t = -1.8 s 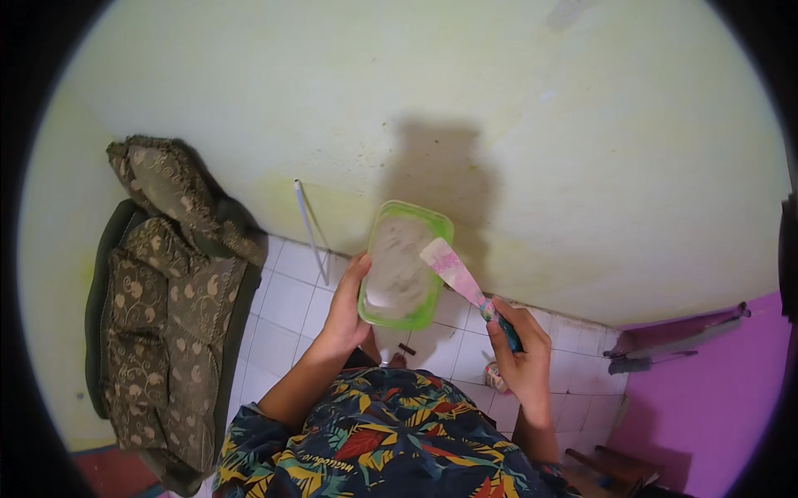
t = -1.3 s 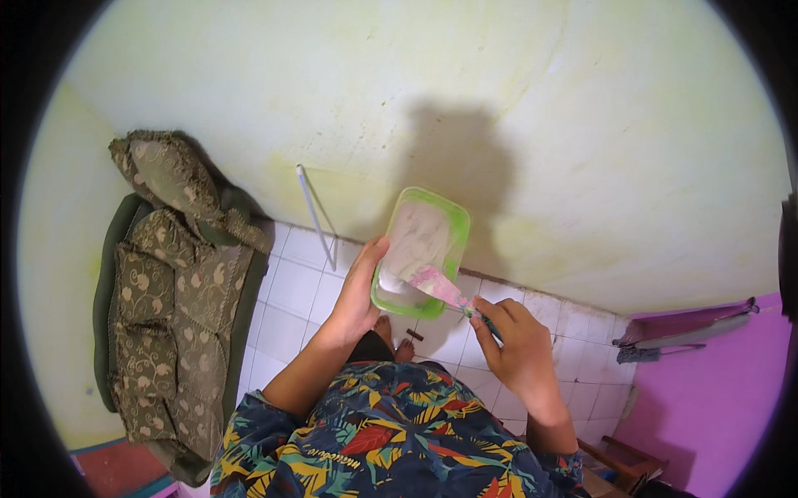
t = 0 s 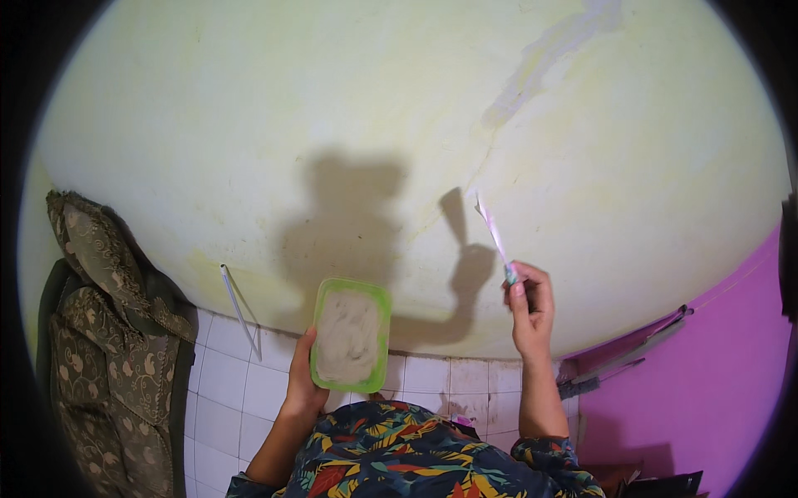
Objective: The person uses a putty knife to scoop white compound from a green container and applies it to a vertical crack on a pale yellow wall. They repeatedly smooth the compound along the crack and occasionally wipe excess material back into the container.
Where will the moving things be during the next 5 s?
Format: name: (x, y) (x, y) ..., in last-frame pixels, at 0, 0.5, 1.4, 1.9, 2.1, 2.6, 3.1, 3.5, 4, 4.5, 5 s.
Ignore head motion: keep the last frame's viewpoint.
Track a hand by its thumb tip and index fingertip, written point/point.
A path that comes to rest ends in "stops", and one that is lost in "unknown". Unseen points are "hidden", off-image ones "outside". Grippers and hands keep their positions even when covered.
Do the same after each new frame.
pink-bladed putty knife with teal handle: (500, 247) (527, 179) (542, 178) (533, 157) (527, 197) (521, 187) (500, 227) (500, 227) (517, 198) (505, 195) (508, 193)
right hand: (513, 285)/(513, 267) (552, 212)/(557, 190) (556, 215)/(565, 196) (542, 203)/(552, 184) (531, 236)/(542, 221) (513, 233)/(528, 219) (493, 268)/(506, 255) (504, 261)/(515, 247) (524, 235)/(535, 217) (507, 231)/(520, 216) (510, 231)/(521, 216)

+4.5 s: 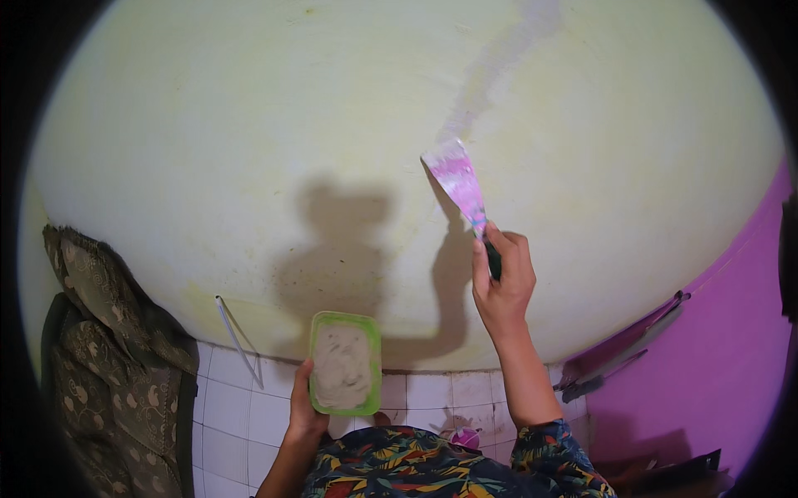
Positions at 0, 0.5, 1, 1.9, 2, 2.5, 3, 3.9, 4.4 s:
green plastic container of white compound: (345, 364) (344, 364) (344, 363) (344, 362) (347, 360) (342, 361) (344, 360) (345, 349) (343, 347)
pink-bladed putty knife with teal handle: (473, 208) (475, 206) (482, 179) (481, 211) (486, 181) (486, 168) (476, 210) (377, 363) (403, 356)
right hand: (478, 242)/(489, 226) (481, 242)/(490, 226) (490, 226)/(501, 208) (479, 251)/(493, 235) (487, 226)/(500, 209) (483, 209)/(496, 194) (468, 251)/(482, 238) (408, 379)/(398, 361) (433, 365)/(423, 366)

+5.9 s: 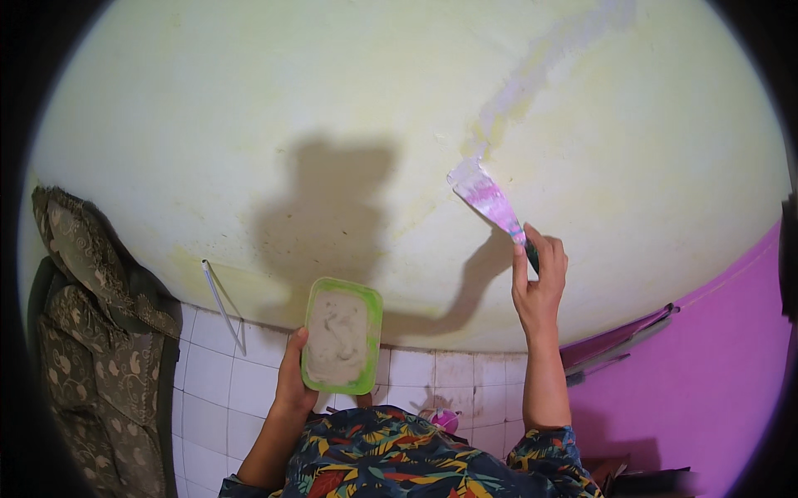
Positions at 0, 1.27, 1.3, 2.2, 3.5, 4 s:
pink-bladed putty knife with teal handle: (504, 218) (500, 243) (501, 239) (469, 243) (454, 227) (461, 246)
right hand: (517, 247)/(525, 227) (507, 265)/(517, 246) (507, 269)/(517, 251) (462, 278)/(474, 262) (458, 252)/(468, 237) (462, 270)/(474, 254)

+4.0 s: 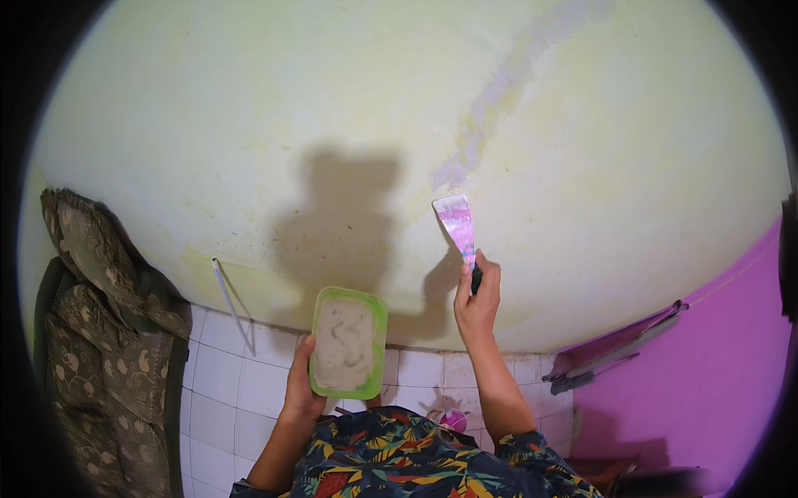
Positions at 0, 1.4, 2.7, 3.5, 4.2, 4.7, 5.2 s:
green plastic container of white compound: (348, 344) (347, 340) (338, 341) (348, 339) (328, 341) (337, 343) (332, 337)
pink-bladed putty knife with teal handle: (464, 242) (461, 236) (446, 251) (462, 203) (451, 280) (462, 237) (464, 252)
left hand: (306, 338)/(329, 329) (305, 335)/(329, 326) (296, 335)/(322, 328) (304, 333)/(329, 324) (286, 335)/(311, 327) (294, 338)/(317, 328) (290, 335)/(310, 321)
right hand: (465, 265)/(476, 249) (454, 272)/(466, 260) (436, 285)/(450, 273) (448, 244)/(465, 232) (456, 308)/(460, 296) (473, 257)/(477, 249) (474, 275)/(480, 266)

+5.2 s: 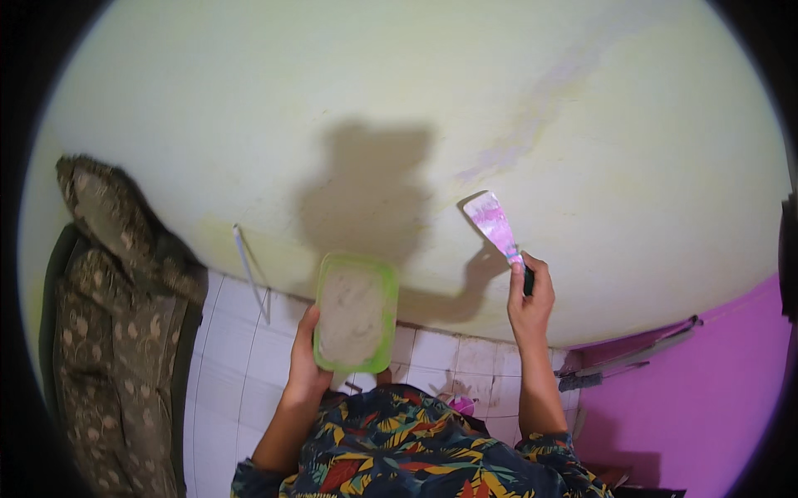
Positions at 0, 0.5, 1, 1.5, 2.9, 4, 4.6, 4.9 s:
green plastic container of white compound: (357, 312) (369, 294) (368, 296) (372, 304) (370, 314) (367, 318) (344, 321) (335, 325)
pink-bladed putty knife with teal handle: (504, 239) (403, 314) (390, 334) (447, 307) (501, 213) (498, 226) (487, 222) (499, 230)
left hand: (313, 308)/(335, 294) (330, 292)/(342, 280) (338, 300)/(340, 284) (327, 296)/(354, 288) (325, 306)/(353, 298) (324, 311)/(350, 302) (301, 307)/(329, 304) (295, 310)/(322, 307)
right hand: (511, 264)/(519, 255) (432, 339)/(431, 324) (421, 348)/(421, 351) (477, 320)/(454, 321) (512, 243)/(520, 229) (480, 262)/(504, 250) (485, 252)/(499, 242) (497, 255)/(509, 246)

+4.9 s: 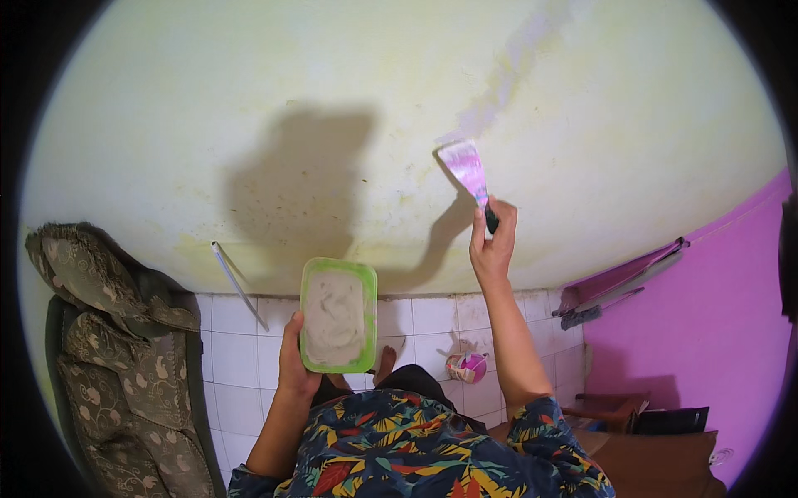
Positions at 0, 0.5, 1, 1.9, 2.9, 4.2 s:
green plastic container of white compound: (338, 316) (353, 299) (360, 267) (353, 271) (344, 286) (347, 287)
pink-bladed putty knife with teal handle: (476, 186) (450, 187) (389, 304) (413, 291) (478, 181) (489, 179)
left hand: (295, 313)/(319, 302) (306, 300)/(329, 285) (321, 268)/(329, 257) (310, 258)/(334, 255) (301, 278)/(329, 272) (302, 277)/(329, 270)
right hand: (479, 211)/(490, 199) (452, 215)/(463, 198) (421, 326)/(412, 306) (441, 298)/(415, 311) (484, 204)/(495, 188) (493, 204)/(505, 187)

